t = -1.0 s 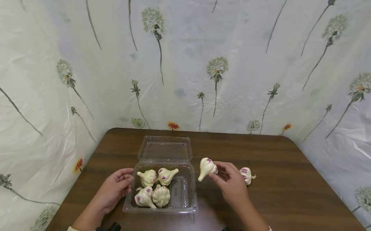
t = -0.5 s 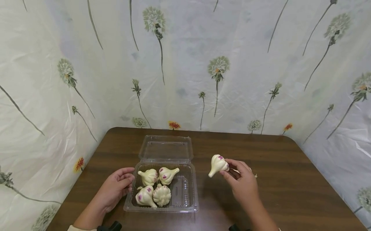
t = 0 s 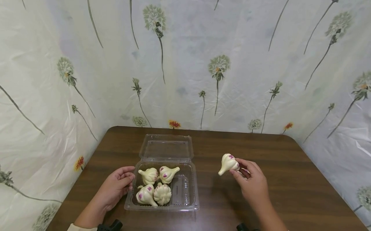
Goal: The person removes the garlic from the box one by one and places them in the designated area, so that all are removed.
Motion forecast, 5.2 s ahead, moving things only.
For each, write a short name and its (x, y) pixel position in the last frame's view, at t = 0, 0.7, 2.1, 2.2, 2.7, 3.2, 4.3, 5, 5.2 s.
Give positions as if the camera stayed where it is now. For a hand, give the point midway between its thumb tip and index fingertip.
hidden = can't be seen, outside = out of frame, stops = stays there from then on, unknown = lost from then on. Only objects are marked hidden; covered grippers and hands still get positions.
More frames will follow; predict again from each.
white garlic bulb with purple marks: (228, 163) (242, 163) (260, 167) (261, 167) (264, 170) (264, 172) (262, 175) stops
right hand: (238, 164) (251, 163) (268, 166) (269, 166) (271, 169) (272, 170) (270, 172) (274, 168) (272, 165)

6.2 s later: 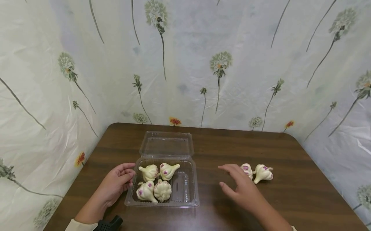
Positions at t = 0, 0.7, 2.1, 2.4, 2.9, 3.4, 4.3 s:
right hand: (225, 173) (201, 178) (174, 181) (172, 184) (168, 187) stops

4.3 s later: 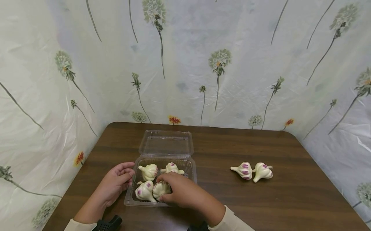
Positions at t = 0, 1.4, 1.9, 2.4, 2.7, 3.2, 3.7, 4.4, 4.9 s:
white garlic bulb with purple marks: (162, 190) (163, 189) (163, 188) (163, 183) (164, 182) (169, 176) (175, 171) (188, 168) (196, 167)
right hand: (166, 188) (167, 187) (168, 184) (169, 181) (171, 179) (177, 175) (185, 169) (195, 167) (203, 166)

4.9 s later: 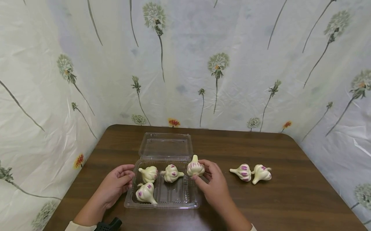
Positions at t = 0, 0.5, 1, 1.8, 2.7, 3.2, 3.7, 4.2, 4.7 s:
white garlic bulb with purple marks: (195, 168) (203, 167) (208, 165) (219, 162) (238, 161) (250, 161) (261, 163) (271, 166) (279, 168)
right hand: (202, 167) (209, 165) (215, 165) (226, 161) (244, 159) (255, 158) (266, 160) (275, 162) (284, 164)

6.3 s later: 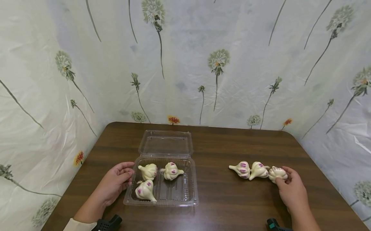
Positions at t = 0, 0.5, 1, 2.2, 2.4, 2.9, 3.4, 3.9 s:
right hand: (284, 168) (286, 168) (290, 165) (267, 158) (253, 158) (227, 157) (207, 161) (190, 162)

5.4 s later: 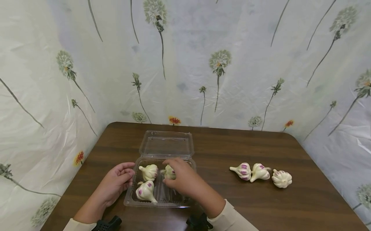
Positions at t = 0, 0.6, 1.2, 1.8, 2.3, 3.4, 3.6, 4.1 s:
white garlic bulb with purple marks: (170, 172) (170, 173) (170, 174) (170, 173) (169, 171) (174, 163) (178, 161) (192, 160)
right hand: (171, 170) (172, 171) (175, 172) (174, 171) (173, 170) (180, 160) (185, 158) (199, 157)

